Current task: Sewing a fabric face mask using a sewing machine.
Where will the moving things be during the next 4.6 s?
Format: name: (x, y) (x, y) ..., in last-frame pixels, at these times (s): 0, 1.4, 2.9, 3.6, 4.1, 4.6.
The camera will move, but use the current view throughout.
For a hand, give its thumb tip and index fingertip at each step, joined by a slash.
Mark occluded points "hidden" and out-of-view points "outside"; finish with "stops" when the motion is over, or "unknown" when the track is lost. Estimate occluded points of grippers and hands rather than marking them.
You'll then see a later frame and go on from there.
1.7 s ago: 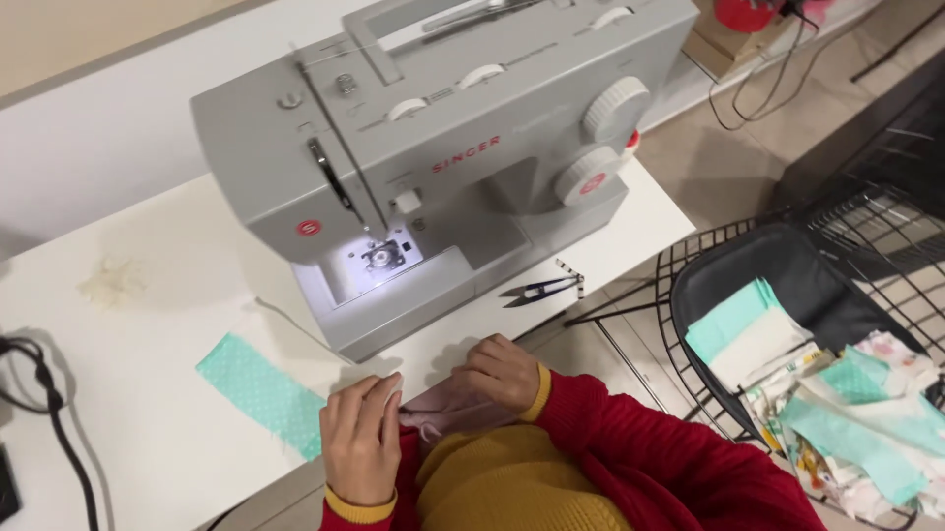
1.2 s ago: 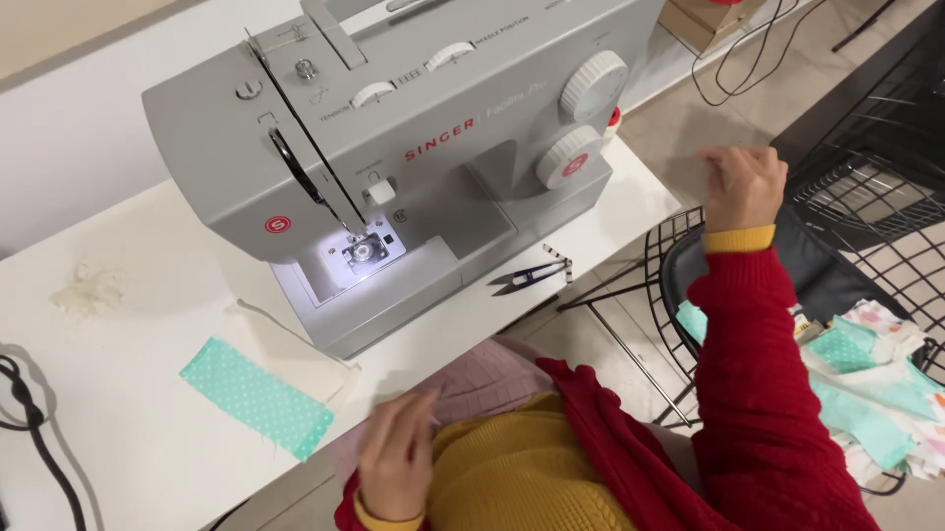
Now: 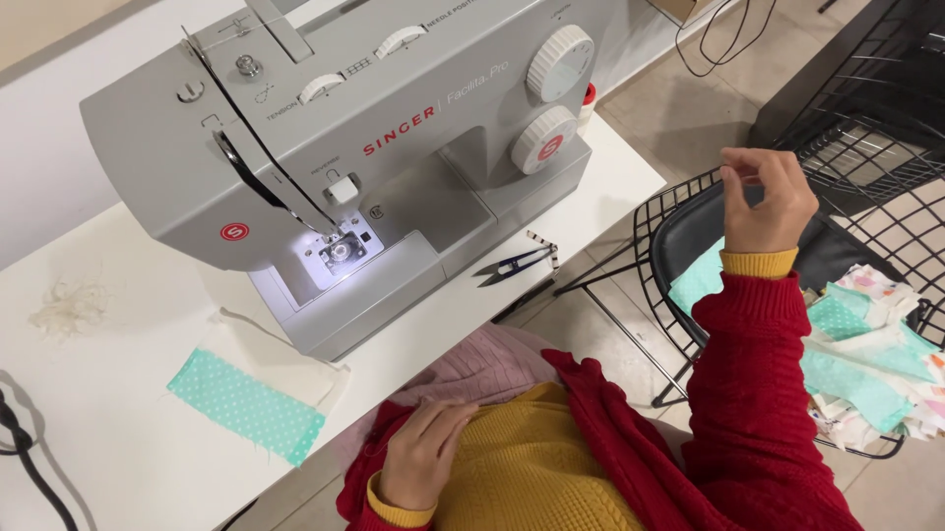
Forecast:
mint polka-dot and cream fabric mask piece: (260, 389) (260, 389) (260, 388) (144, 411) (288, 439) (331, 394)
left hand: (463, 420)/(467, 404) (506, 438)/(509, 433) (170, 352)/(171, 334) (65, 407)/(55, 399) (275, 408)/(266, 395) (331, 368)/(324, 358)
right hand: (729, 171)/(731, 160) (749, 166)/(739, 159) (665, 224)/(657, 222) (487, 308)/(476, 299) (321, 404)/(306, 354) (367, 344)/(364, 341)

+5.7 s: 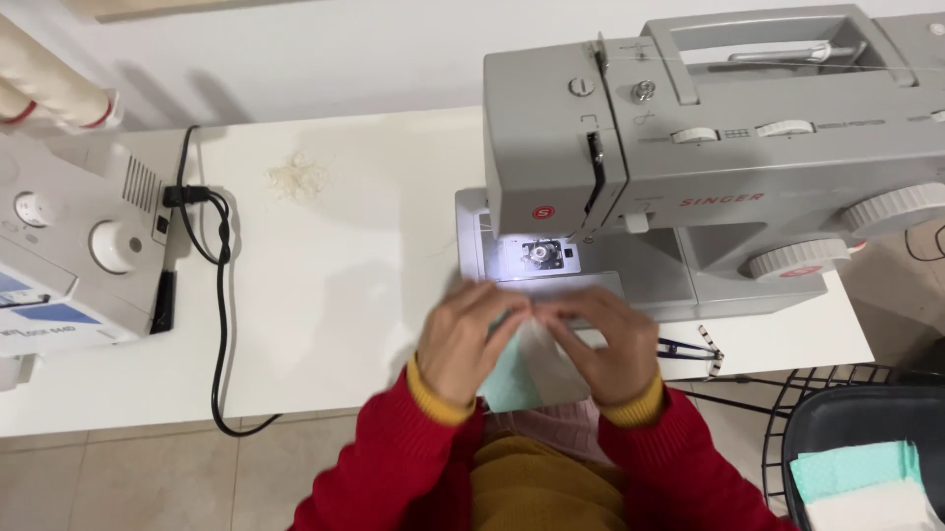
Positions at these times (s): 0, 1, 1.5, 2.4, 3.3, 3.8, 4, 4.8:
mint polka-dot and cream fabric mask piece: (529, 366) (508, 315) (511, 310) (509, 305) (512, 311) stops
left hand: (522, 310)/(520, 304) (514, 293)/(525, 261) (523, 290)/(525, 243) (524, 296)/(523, 243) (542, 391)/(545, 372) (547, 404)/(541, 383) (547, 405)/(541, 387) (541, 397)/(540, 377)
right hand: (543, 319)/(545, 305) (542, 279)/(539, 258) (606, 221)/(606, 190) (587, 213)/(589, 184) (559, 400)/(571, 396) (564, 404)/(572, 399) (564, 407)/(569, 401) (568, 404)/(560, 390)

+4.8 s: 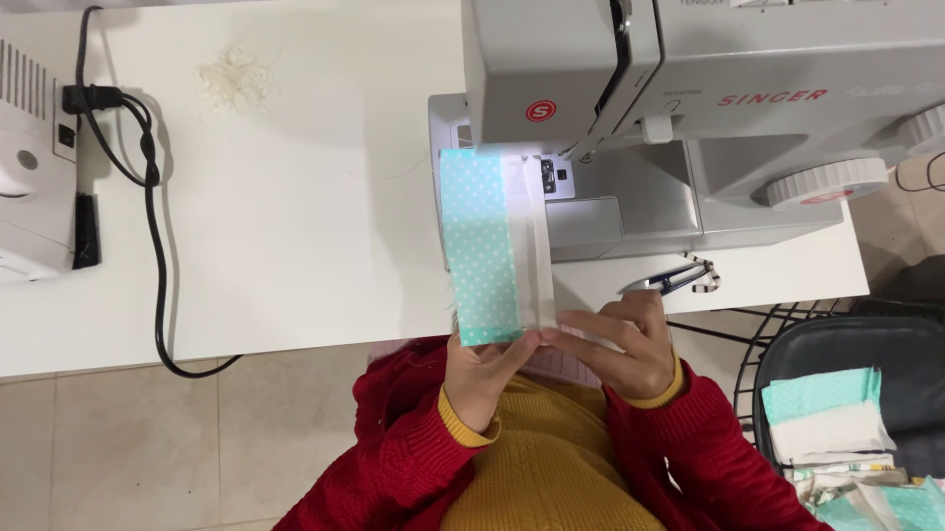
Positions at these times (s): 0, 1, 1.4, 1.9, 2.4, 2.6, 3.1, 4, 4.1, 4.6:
mint polka-dot and cream fabric mask piece: (498, 246) (506, 261) (509, 270) (509, 273) (513, 273) (491, 235) (491, 246) (493, 241) (492, 244) (515, 246)
left hand: (530, 336)/(530, 315) (494, 264)/(521, 239) (526, 246)/(535, 203) (530, 243)/(533, 200) (533, 240)/(529, 208) (648, 252)/(699, 203) (592, 226)/(627, 192) (676, 247)/(679, 213) (677, 248)/(686, 203) (509, 242)/(514, 195)
right hand: (560, 344)/(553, 329) (560, 353)/(548, 342) (557, 347)/(549, 335) (552, 344)/(548, 337) (545, 340)/(546, 336) (549, 337)/(554, 330) (544, 352)/(548, 344) (534, 405)/(536, 398) (537, 387)/(539, 377) (543, 334)/(541, 325)

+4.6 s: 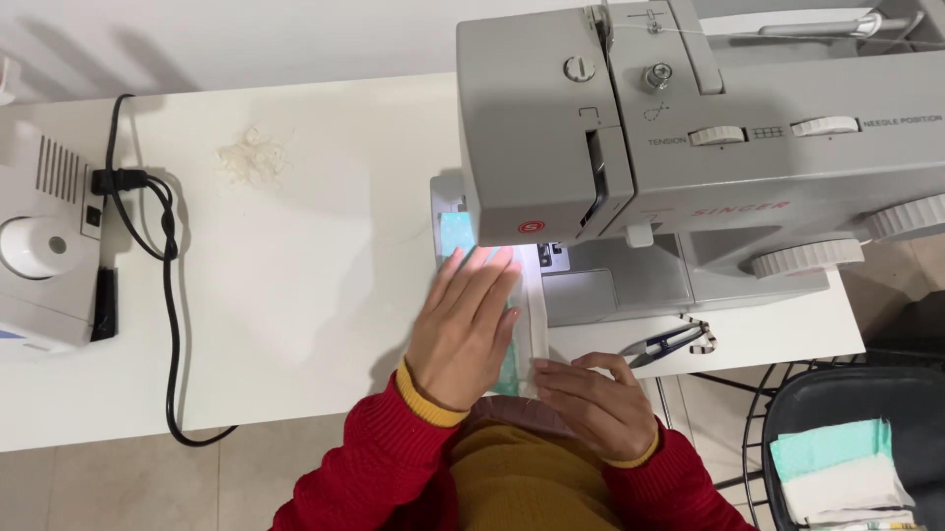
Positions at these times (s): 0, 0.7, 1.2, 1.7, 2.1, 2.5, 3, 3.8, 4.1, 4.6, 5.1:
mint polka-dot and cream fabric mask piece: (517, 313) (507, 293) (503, 275) (498, 258) (498, 259) (476, 241) (466, 240) (454, 223) (449, 211) (442, 194) (444, 200)
left hand: (511, 309)/(515, 266) (515, 297)/(506, 252) (513, 280)/(494, 240) (508, 262)/(479, 252) (506, 248)/(497, 195) (499, 283)/(506, 259) (486, 298)/(508, 275) (475, 297)/(506, 264) (479, 293)/(508, 252) (493, 278)/(496, 249) (503, 276)/(494, 249)
right hand: (547, 398)/(544, 391) (545, 372)/(543, 365) (545, 352)/(541, 345) (542, 333)/(539, 322) (539, 317)/(532, 305) (537, 307)/(528, 290) (540, 297)/(532, 280) (548, 286)/(530, 267) (549, 278)/(529, 258) (567, 276)/(567, 259) (638, 250)/(633, 233)

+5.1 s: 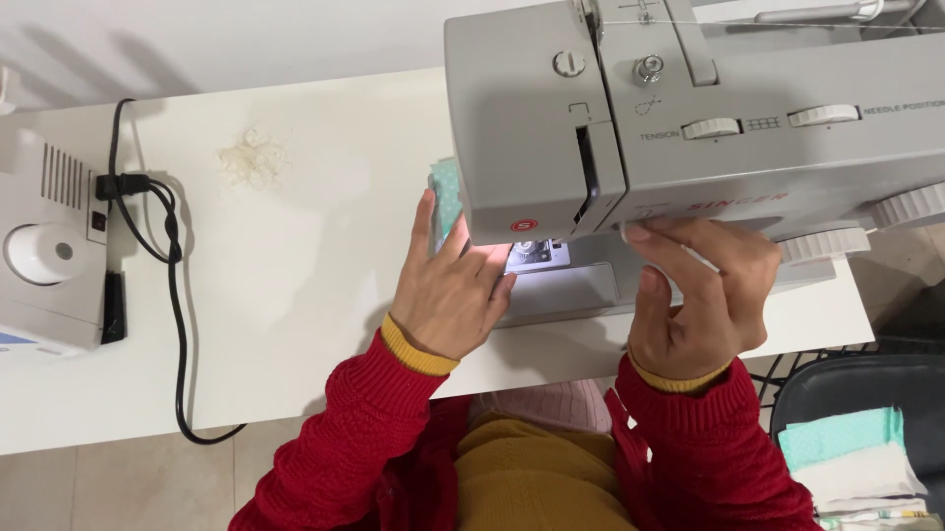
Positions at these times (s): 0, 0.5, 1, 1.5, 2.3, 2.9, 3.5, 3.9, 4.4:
mint polka-dot and cream fabric mask piece: (447, 199) (444, 200) (448, 196) (451, 192) (447, 183) (482, 266) (468, 289) (437, 361) (446, 361)
dark blue thread snips: (693, 332) (693, 332) (693, 332) (693, 332) (693, 332) (693, 332) (689, 357) (563, 344) (466, 333)
left hand: (510, 275)/(500, 247) (515, 266)/(488, 261) (503, 264)/(502, 238) (497, 263)/(505, 237) (493, 254)/(486, 213) (460, 233)/(462, 201) (468, 241)/(459, 240) (442, 318)/(430, 309) (445, 318)/(439, 313)
right hand: (648, 247)/(643, 230) (648, 265)/(628, 242) (641, 261)/(627, 240) (658, 263)/(645, 236) (643, 197)/(645, 179) (612, 233)/(621, 205) (658, 376)/(652, 350) (561, 323)/(560, 304) (471, 311)/(493, 310)

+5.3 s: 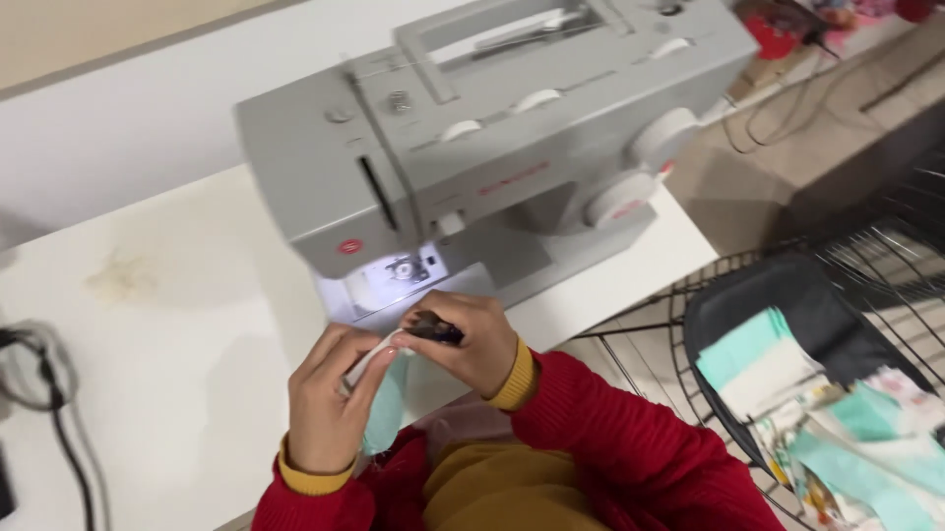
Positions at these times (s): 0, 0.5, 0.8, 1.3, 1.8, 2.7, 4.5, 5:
mint polka-dot and cream fabric mask piece: (384, 386) (439, 302) (435, 303) (451, 289) (451, 289) (451, 289) (890, 429) (865, 442)
dark blue thread snips: (433, 329) (491, 227) (489, 224) (369, 331) (358, 327) (364, 324) (839, 457) (723, 395)
left hand: (391, 349)/(384, 344) (355, 344)/(349, 343) (349, 342)/(349, 330) (342, 345)/(337, 335) (350, 352)/(342, 349) (299, 329)/(296, 321) unknown
right hand: (402, 341)/(415, 322) (484, 225)/(492, 212) (485, 229)/(489, 198) (378, 345)/(402, 328) (365, 335)/(393, 323) (369, 333)/(396, 316) (826, 463)/(833, 430) (720, 396)/(728, 386)

